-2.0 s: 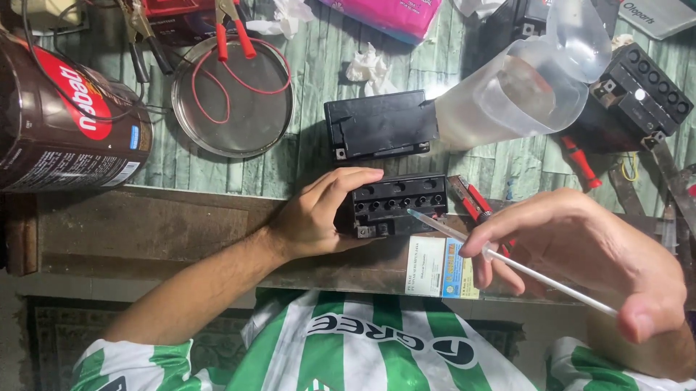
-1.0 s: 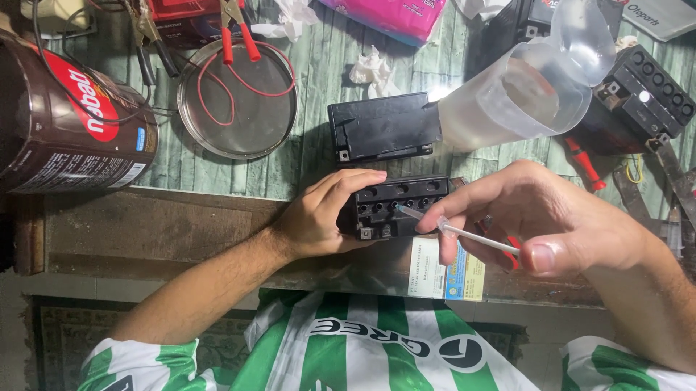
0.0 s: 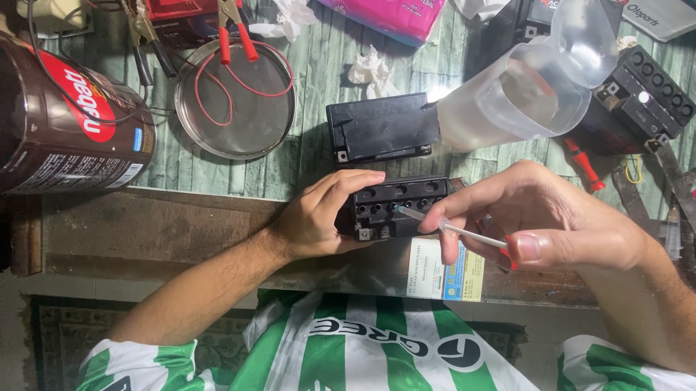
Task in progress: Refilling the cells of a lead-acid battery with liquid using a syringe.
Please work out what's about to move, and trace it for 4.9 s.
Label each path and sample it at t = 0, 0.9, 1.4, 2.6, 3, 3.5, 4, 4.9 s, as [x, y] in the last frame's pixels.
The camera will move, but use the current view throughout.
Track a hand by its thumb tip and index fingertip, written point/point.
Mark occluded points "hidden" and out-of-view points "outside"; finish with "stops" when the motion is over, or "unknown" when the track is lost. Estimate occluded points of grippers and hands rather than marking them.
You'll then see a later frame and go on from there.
thin clear syringe with white plunger: [444, 225] [442, 221] [441, 221] [434, 217] [430, 216] [426, 213] [436, 214] [666, 124]
left hand: [383, 237]/[378, 178] [382, 237]/[377, 179] [382, 238]/[377, 178] [381, 239]/[376, 179] [382, 238]/[377, 178] [382, 238]/[376, 178] [381, 238]/[375, 176] [613, 96]/outside
right hand: [513, 247]/[422, 232] [503, 241]/[422, 231] [492, 236]/[424, 230] [470, 234]/[424, 228] [462, 229]/[426, 228] [453, 224]/[432, 227] [472, 227]/[442, 228] outside/[650, 100]

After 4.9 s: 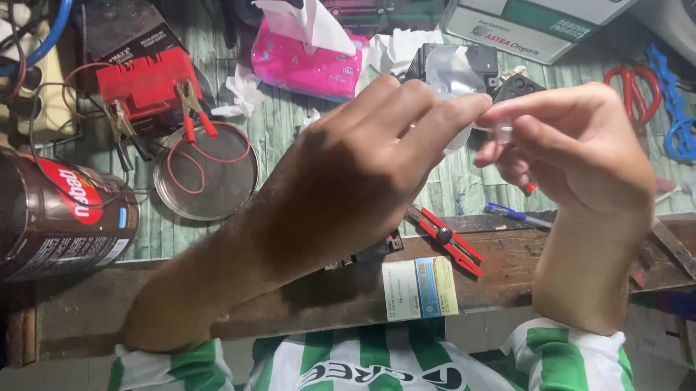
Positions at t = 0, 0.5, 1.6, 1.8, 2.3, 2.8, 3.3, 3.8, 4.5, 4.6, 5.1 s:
thin clear syringe with white plunger: [498, 131] [468, 137] [485, 117] [489, 107] [499, 127] [537, 161] [503, 244] [419, 273] [395, 262] [396, 259] [376, 245]
left hand: [432, 122]/[476, 97] [477, 123]/[452, 121] [448, 64]/[475, 91] [461, 67]/[476, 87] [469, 88]/[463, 50] [373, 194]/[357, 167] [337, 274]/[308, 217] [351, 276]/[319, 223] stops
right hand: [520, 130]/[486, 118] [476, 150]/[448, 138] [455, 151]/[481, 149] [450, 145]/[474, 146] [586, 121]/[479, 119] [598, 147]/[534, 161] [548, 258]/[530, 269] [447, 240]/[437, 294] [438, 256]/[408, 278] [442, 256]/[405, 275] [418, 240]/[381, 257]

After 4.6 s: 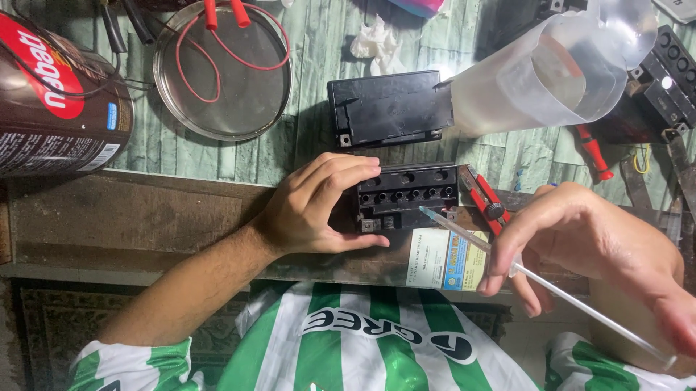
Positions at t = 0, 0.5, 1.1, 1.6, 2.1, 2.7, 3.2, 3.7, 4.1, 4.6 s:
thin clear syringe with white plunger: [513, 266] [494, 243] [476, 220] [469, 222] [466, 228] [464, 227] [461, 225] [458, 224] [454, 222] [448, 216]
left hand: [394, 242]/[373, 171] [395, 243]/[374, 174] [392, 239]/[376, 173] [391, 229]/[378, 167] [389, 230]/[378, 167] [387, 230]/[376, 168] stops
right hand: [688, 324]/[494, 275] [687, 303]/[465, 244] [597, 263]/[443, 214] [578, 273]/[442, 217] [579, 278]/[448, 226] [557, 268]/[450, 227] [535, 261]/[447, 226] [513, 249]/[452, 229] [501, 241]/[452, 228] [491, 237]/[460, 228]

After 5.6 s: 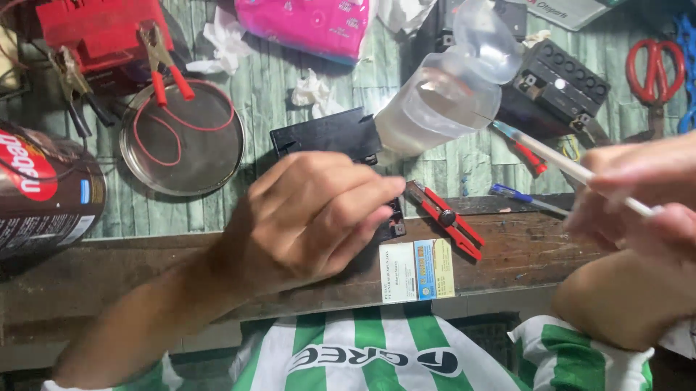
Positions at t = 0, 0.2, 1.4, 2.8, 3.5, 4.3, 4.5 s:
thin clear syringe with white plunger: [571, 167] [552, 126] [528, 97] hidden [570, 166] [442, 272] [420, 261]
left hand: [385, 210]/[394, 187] [480, 115]/[520, 96] [536, 69]/[525, 90] [569, 124]/[552, 177] [401, 304]/[382, 221] [338, 249]/[317, 186] [344, 251]/[320, 188]
right hand: [654, 208]/[593, 181] [613, 143]/[558, 108] [476, 106]/[487, 125] [564, 196]/[512, 156] [619, 216]/[599, 231] [483, 247]/[437, 262] [466, 226]/[420, 257]

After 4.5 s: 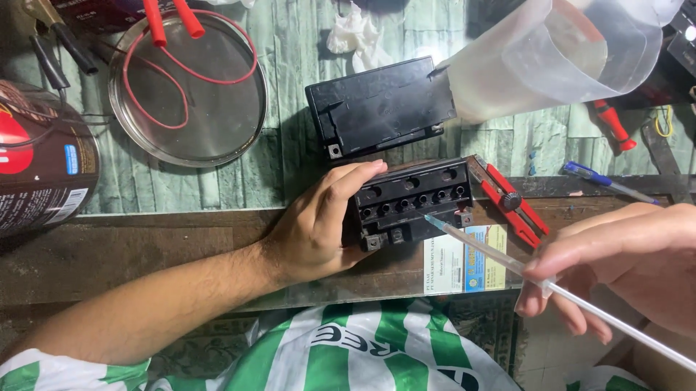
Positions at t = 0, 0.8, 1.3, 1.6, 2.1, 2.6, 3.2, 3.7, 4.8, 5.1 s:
thin clear syringe with white plunger: [544, 283] [522, 271] [491, 245] [491, 244] [492, 244] [492, 243] [492, 243] [488, 242] [476, 236] [469, 232]
left hand: [397, 244]/[372, 165] [397, 244]/[372, 167] [396, 249]/[371, 167] [396, 250]/[370, 168] [394, 248]/[372, 168] [392, 249]/[373, 169] [393, 250]/[372, 168] [390, 249]/[371, 168] stops
right hand: [670, 252]/[524, 268] [613, 233]/[504, 266] [626, 218]/[470, 240] [624, 204]/[475, 244] [620, 201]/[478, 250] [619, 265]/[478, 244] [600, 279]/[477, 240] [578, 276]/[478, 237] [531, 265]/[477, 243] [520, 262]/[477, 246]

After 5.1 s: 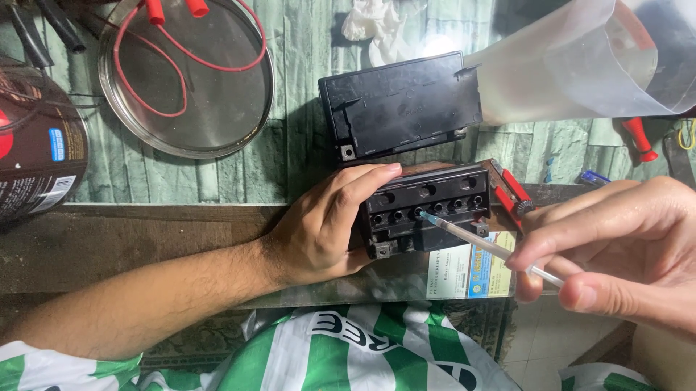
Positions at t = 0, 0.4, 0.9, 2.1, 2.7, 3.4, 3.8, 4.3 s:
thin clear syringe with white plunger: [498, 251] [493, 246] [500, 234] hidden outside outside outside outside
right hand: [557, 291]/[504, 266] [552, 285]/[507, 267] [523, 253]/[502, 223] outside outside outside outside outside

